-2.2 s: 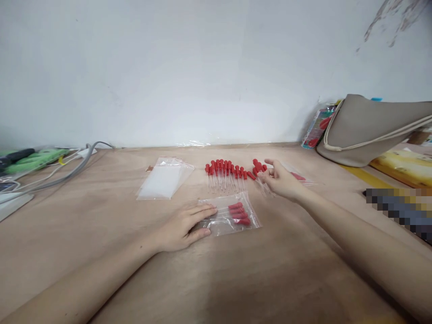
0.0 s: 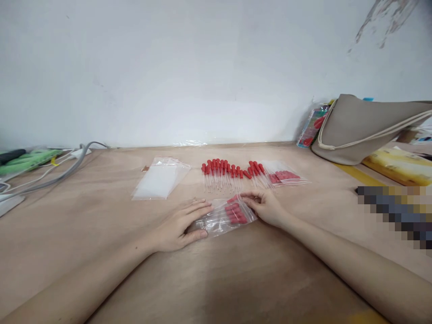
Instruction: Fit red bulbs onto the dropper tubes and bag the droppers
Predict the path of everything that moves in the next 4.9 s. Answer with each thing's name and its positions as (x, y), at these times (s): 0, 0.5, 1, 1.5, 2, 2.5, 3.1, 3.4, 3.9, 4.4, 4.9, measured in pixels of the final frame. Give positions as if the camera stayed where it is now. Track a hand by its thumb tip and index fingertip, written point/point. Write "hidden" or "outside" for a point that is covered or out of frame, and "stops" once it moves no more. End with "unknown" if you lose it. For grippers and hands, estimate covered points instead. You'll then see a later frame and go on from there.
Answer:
clear zip bag: (226, 215) (227, 216) (227, 216) (228, 217) (245, 189) (268, 181) (288, 174) stops
clear zip bag: (159, 179) (159, 179) (159, 179) (159, 179) (159, 179) (160, 176) (168, 178) (219, 222) (225, 225) (227, 222) (231, 221)
dropper with red bulb: (231, 202) (231, 205) (229, 204) (229, 204) (253, 172) hidden hidden hidden hidden hidden hidden
dropper with red bulb: hidden hidden hidden hidden hidden (262, 171) (259, 169) (259, 166) (259, 162) (267, 184) (261, 193)
left hand: (206, 234)/(216, 209) (205, 233)/(216, 212) (205, 235)/(215, 213) (205, 235)/(216, 213) (194, 209)/(201, 191) (168, 188)/(162, 179) (176, 187)/(182, 176) (202, 248)/(219, 225) (207, 255)/(223, 232) (211, 242)/(217, 224) (212, 240)/(223, 217)
right hand: (240, 200)/(237, 199) (246, 204)/(246, 204) (247, 205)/(241, 207) (247, 195)/(247, 198) (266, 172)/(262, 174) unknown

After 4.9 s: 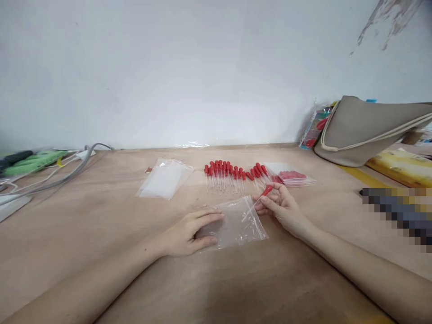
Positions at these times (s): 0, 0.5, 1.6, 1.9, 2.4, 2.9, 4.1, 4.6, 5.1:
dropper with red bulb: (264, 194) (258, 213) (248, 215) (246, 220) (238, 223) stops
dropper with red bulb: hidden hidden hidden hidden (252, 179) (252, 179) (252, 168) (276, 189) (257, 208)
left hand: (215, 242)/(226, 218) (214, 241)/(230, 231) (216, 234)/(226, 223) (217, 239)/(224, 221) (217, 240)/(226, 224) (215, 243)/(224, 215) (213, 237)/(221, 221) (213, 238)/(222, 220) (213, 237)/(221, 210)
right hand: (261, 198)/(267, 188) (256, 223)/(262, 217) (253, 221)/(252, 216) (256, 223)/(250, 220) (254, 224)/(251, 221) (248, 215)/(257, 218) (249, 174)/(255, 156) (268, 187)/(276, 179) (260, 212)/(254, 207)

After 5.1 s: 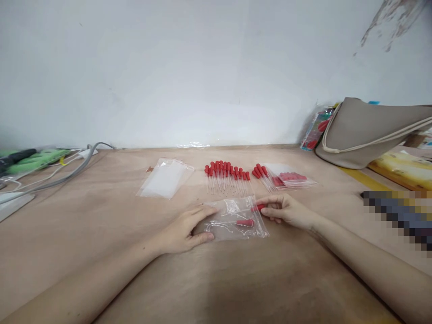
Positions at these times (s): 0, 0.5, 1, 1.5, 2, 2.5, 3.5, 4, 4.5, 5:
dropper with red bulb: (257, 209) (248, 218) (240, 219) (240, 223) (240, 223) (240, 223) (240, 221) (239, 219) (240, 225) (241, 225)
dropper with red bulb: hidden (267, 174) (267, 174) (265, 171) (262, 165) (270, 192) (245, 215) (239, 214) (239, 220) (239, 219)
left hand: (213, 237)/(221, 210) (213, 236)/(221, 212) (213, 237)/(222, 217) (212, 237)/(223, 219) (212, 237)/(223, 219) (213, 236)/(223, 218) (214, 236)/(223, 212) (214, 236)/(223, 212) (213, 236)/(222, 217) (211, 232)/(222, 218)
right hand: (261, 213)/(255, 208) (258, 221)/(257, 218) (252, 219)/(252, 221) (263, 173)/(265, 169) (259, 167)/(260, 162) (271, 188)/(274, 184) (253, 216)/(250, 215) (246, 216)/(247, 214) (255, 214)/(257, 215) (258, 176)/(260, 172)

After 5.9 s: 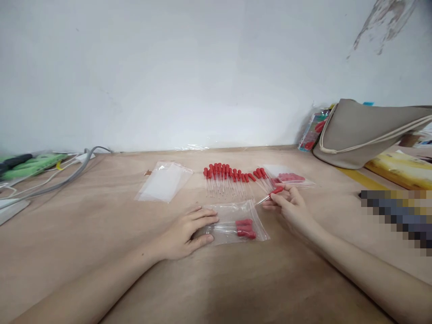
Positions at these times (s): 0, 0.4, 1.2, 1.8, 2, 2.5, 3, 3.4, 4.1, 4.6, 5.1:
dropper with red bulb: (272, 194) (257, 215) (238, 215) (238, 215) (238, 215) (236, 214) (236, 215) (236, 213) (236, 212) (235, 213) hidden
dropper with red bulb: hidden hidden (266, 175) (261, 172) (266, 176) (264, 195) (253, 211) (246, 207) (237, 207) (235, 209) hidden
right hand: (270, 192)/(278, 187) (262, 220)/(263, 214) (252, 209)/(253, 211) (257, 180)/(255, 168) (263, 177)/(264, 162) (269, 192)/(270, 188) (260, 213)/(256, 209) (251, 210)/(247, 203) (243, 205)/(248, 208) (247, 206)/(246, 209) (241, 210)/(253, 215)

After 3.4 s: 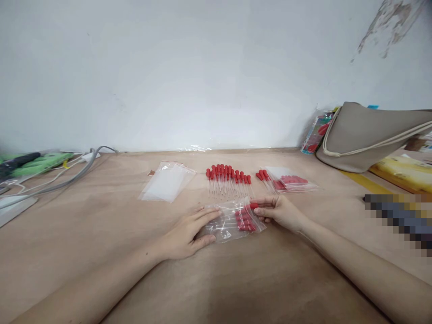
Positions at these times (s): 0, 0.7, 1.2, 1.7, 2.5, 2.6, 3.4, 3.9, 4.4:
clear zip bag: (234, 221) (233, 219) (234, 221) (240, 221) (296, 171) (292, 174) stops
clear zip bag: hidden hidden (167, 182) (167, 182) (170, 179) (170, 179) (173, 175) (239, 238) (236, 232)
dropper with red bulb: (248, 208) (239, 208) (238, 210) hidden hidden hidden hidden hidden hidden
dropper with red bulb: hidden hidden hidden hidden hidden (263, 178) (263, 178) (261, 173) (275, 182)
left hand: (215, 238)/(224, 213) (214, 238)/(225, 216) (213, 238)/(226, 221) (213, 239)/(227, 226) (178, 190)/(170, 178) (176, 191)/(170, 179) (172, 181)/(175, 176) (212, 250)/(226, 229) (214, 252)/(227, 237)
right hand: (253, 211)/(249, 205) (245, 206)/(249, 209) (249, 207)/(248, 210) (243, 211)/(255, 217) (303, 165)/(308, 170) (295, 172)/(305, 179) (268, 180)/(273, 184) (264, 178)/(265, 180) (270, 184)/(281, 166)

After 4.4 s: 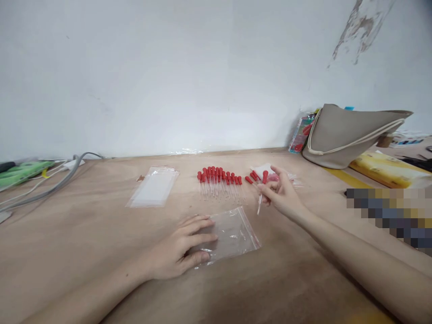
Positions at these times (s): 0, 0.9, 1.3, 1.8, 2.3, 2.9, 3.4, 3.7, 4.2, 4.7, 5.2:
dropper with red bulb: (264, 183) (252, 220) (245, 221) (234, 228) (233, 228) (234, 233) (237, 239) stops
dropper with red bulb: hidden hidden hidden (255, 178) (248, 178) (260, 200) (244, 227) (230, 234) stops
dropper with red bulb: hidden hidden hidden hidden hidden (240, 184) (240, 184) (240, 184) (240, 183) (264, 195) (244, 217)
left hand: (205, 256)/(218, 240) (209, 259)/(222, 228) (209, 258)/(222, 227) (209, 259)/(218, 228) (208, 260)/(213, 232) (209, 259)/(205, 245) (210, 260)/(217, 227) (210, 261)/(216, 230) (209, 257)/(209, 243) (208, 252)/(207, 246) (206, 249)/(213, 222)
right hand: (258, 185)/(269, 167) (261, 227)/(261, 219) (254, 229)/(251, 223) (247, 214)/(242, 217) (253, 185)/(250, 175) (256, 197)/(263, 189) (250, 231)/(248, 229) (252, 225)/(243, 225) (242, 187)/(242, 184) (260, 195)/(267, 183) (251, 217)/(251, 214)

